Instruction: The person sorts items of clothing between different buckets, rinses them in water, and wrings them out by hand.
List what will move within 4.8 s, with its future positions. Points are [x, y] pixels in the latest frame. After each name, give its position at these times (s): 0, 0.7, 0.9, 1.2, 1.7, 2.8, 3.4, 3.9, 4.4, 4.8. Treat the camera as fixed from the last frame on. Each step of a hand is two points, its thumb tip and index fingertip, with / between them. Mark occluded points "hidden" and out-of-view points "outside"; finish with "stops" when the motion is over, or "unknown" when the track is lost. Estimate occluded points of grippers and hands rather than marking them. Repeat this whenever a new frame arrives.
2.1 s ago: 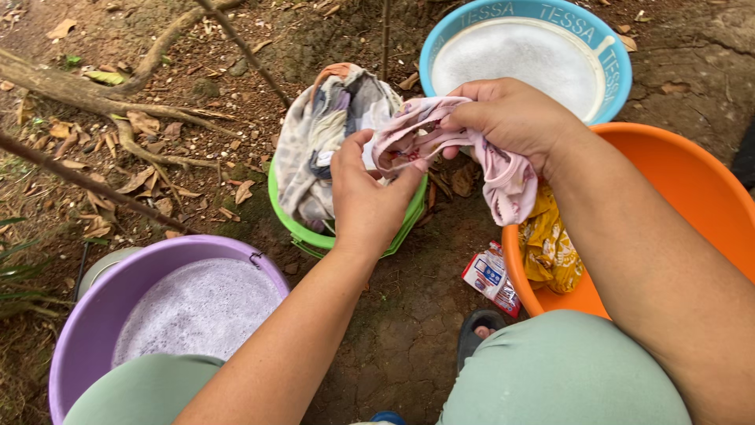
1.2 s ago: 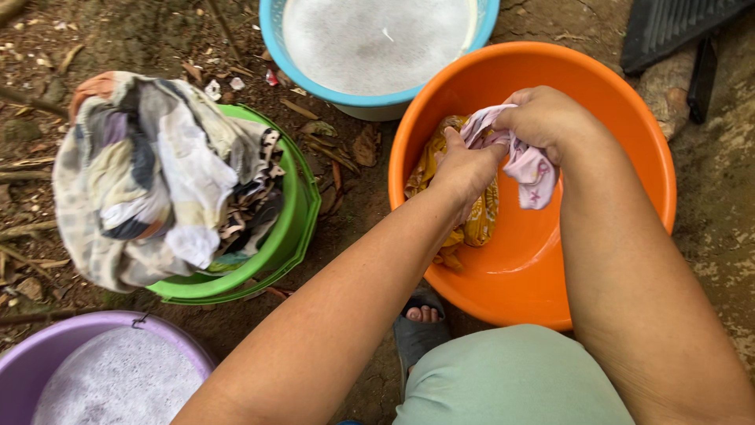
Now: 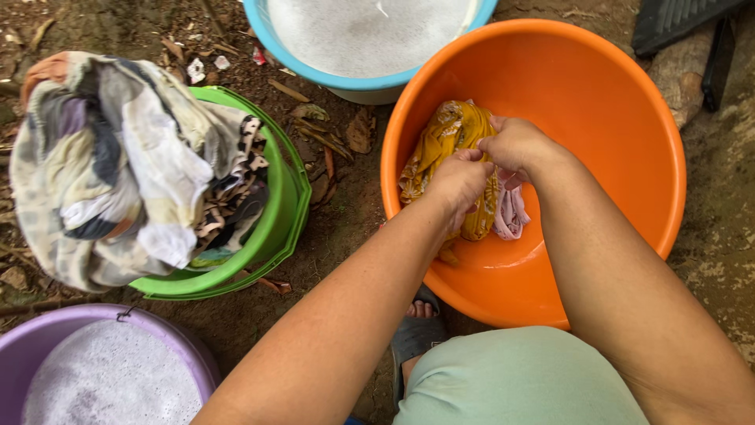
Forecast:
cream, purple, navy and orange patterned garment: [124, 165] [124, 165] [124, 165] [124, 165] [149, 198] [68, 297] outside outside outside outside
left hand: [492, 164]/[484, 154] [270, 214]/[270, 173] [170, 290]/[161, 236] [113, 319]/[81, 266] [147, 297]/[104, 246] outside outside outside outside outside
right hand: [480, 144]/[494, 117] [248, 191]/[232, 153] [165, 256]/[151, 204] [130, 291]/[86, 230] [174, 281]/[119, 225] outside outside outside outside outside

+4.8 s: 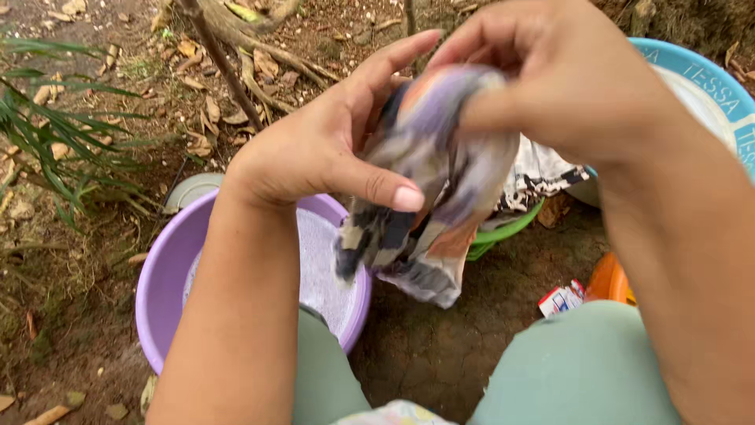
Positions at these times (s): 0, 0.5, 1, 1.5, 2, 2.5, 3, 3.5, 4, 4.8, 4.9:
cream, purple, navy and orange patterned garment: [436, 183] [450, 200] [403, 201] [406, 159] [430, 187] [444, 175] [414, 167] [457, 169] [461, 159] [471, 146] [476, 144]
left hand: [412, 212]/[433, 46] [396, 227]/[451, 55] [428, 175]/[427, 120] [370, 78]/[384, 56] [414, 220]/[432, 54] [477, 168]/[482, 92] [464, 103]/[427, 50] [412, 211]/[454, 79] [478, 208]/[494, 143] [526, 175]/[524, 110] [534, 167]/[533, 116]
right hand: [465, 116]/[437, 70] [449, 135]/[429, 94] [441, 151]/[415, 85] [454, 109]/[419, 69] [483, 134]/[433, 86] [484, 110]/[460, 60] [480, 121]/[456, 75] [493, 84]/[464, 60] [512, 71]/[489, 45] [489, 101]/[474, 82] [499, 103]/[481, 81]

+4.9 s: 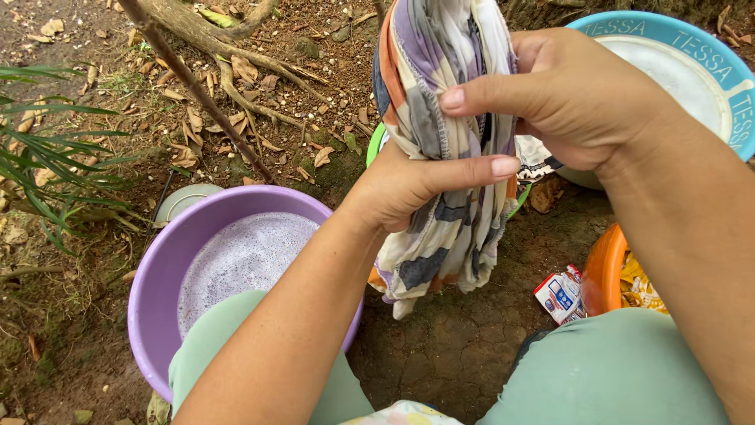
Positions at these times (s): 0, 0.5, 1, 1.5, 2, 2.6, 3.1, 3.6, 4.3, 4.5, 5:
cream, purple, navy and orange patterned garment: [446, 144] [478, 124] [627, 134] outside outside [694, 257] [640, 277] [618, 295] [606, 309] stops
left hand: [500, 170]/[498, 113] [528, 163]/[520, 121] [633, 209]/[611, 95] [734, 258]/[723, 201] outside/[749, 263] [685, 308]/[649, 286] [640, 311]/[610, 293] [628, 306]/[636, 262] [650, 263]/[634, 215] [649, 236]/[627, 188] [584, 187]/[558, 160]
right hand: [458, 104]/[441, 80] [477, 145]/[456, 68] [633, 62]/[615, 29] outside outside [730, 211]/[740, 191] [665, 239]/[673, 227] [633, 246]/[640, 239] [641, 198]/[644, 193] [644, 173]/[643, 168] [556, 134]/[543, 119]

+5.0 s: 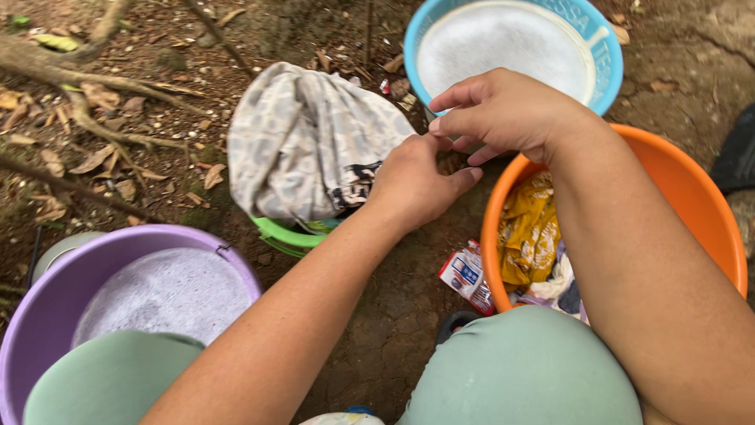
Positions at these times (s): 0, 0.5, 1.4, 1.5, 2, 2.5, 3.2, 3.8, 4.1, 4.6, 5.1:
beige leopard-print garment with dark trim: [309, 142] [309, 142] [327, 149] [315, 147] [276, 125] [304, 130] [342, 170] [284, 120] [263, 139] [268, 137] [293, 109]
left hand: [476, 178]/[453, 151] [305, 207]/[284, 168] [316, 238]/[224, 142] [317, 213]/[196, 129] [196, 144]/[172, 109] [222, 184]/[178, 155] [205, 141]/[205, 151] [286, 207]/[263, 130] [275, 176]/[283, 146] [197, 135]/[231, 119] [235, 213]/[233, 179]
right hand: [437, 128]/[429, 112] [324, 190]/[280, 132] [308, 167]/[269, 117] [303, 166]/[269, 125] [263, 208]/[214, 75] [260, 180]/[251, 108] [243, 233]/[253, 191] [226, 152]/[226, 113] [205, 213]/[188, 106] [296, 206]/[258, 75] [277, 135]/[259, 52]

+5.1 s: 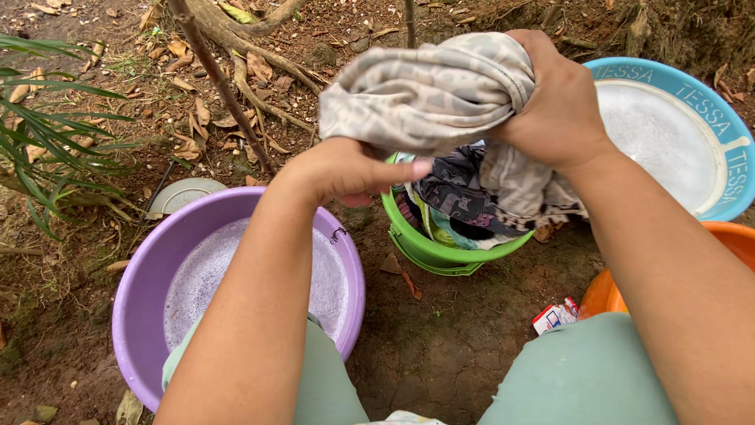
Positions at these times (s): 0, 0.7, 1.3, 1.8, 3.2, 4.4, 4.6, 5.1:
beige leopard-print garment with dark trim: [460, 100] [456, 144] [565, 136] outside outside [717, 265] [696, 261] [696, 261]
left hand: [419, 176]/[394, 147] [438, 163]/[424, 88] [525, 161]/[484, 81] [666, 245]/[670, 103] [702, 306]/[677, 268] [622, 331]/[625, 275] [665, 310]/[637, 274] [633, 231]/[602, 203]
right hand: [470, 118]/[498, 41] [456, 165]/[452, 42] [523, 154]/[527, 67] outside [754, 250]/outside [627, 251]/[645, 230] [635, 248]/[659, 228] [633, 197]/[624, 171]

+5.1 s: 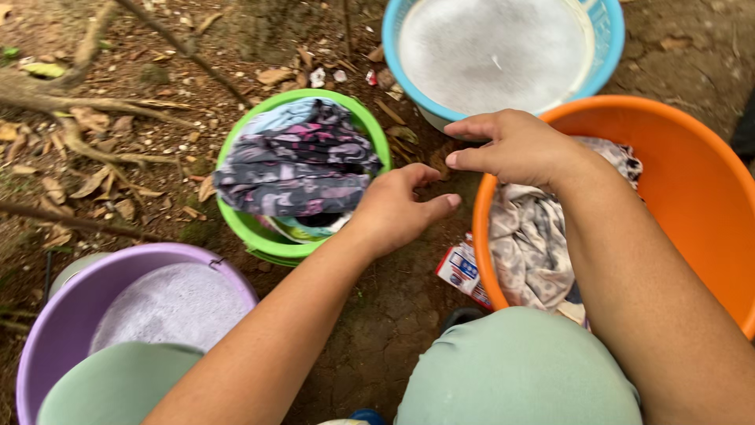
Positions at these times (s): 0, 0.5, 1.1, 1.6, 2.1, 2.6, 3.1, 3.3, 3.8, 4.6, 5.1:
dark gray and pink cat-print garment: [295, 168] [295, 168] [309, 193] [303, 184] [239, 212] [225, 225] [214, 240] [243, 233] [188, 221] [172, 227] [185, 267]
left hand: [456, 204]/[434, 176] [263, 204]/[254, 182] [276, 223]/[222, 195] [265, 225]/[256, 181] [67, 197]/[74, 166] [98, 172]/[122, 180] [13, 241]/[66, 187] [155, 197]/[123, 193] [43, 241]/outside [84, 201]/[129, 198] [166, 233]/[177, 226]
right hand: [452, 164]/[448, 131] [266, 205]/[266, 159] [300, 220]/[265, 150] [265, 181]/[257, 154] [199, 202]/[228, 182] [176, 294]/[184, 268] [180, 303]/[189, 283] [206, 291]/[218, 251] [176, 239]/[176, 266] [39, 304]/[4, 282] [115, 413]/[100, 403]

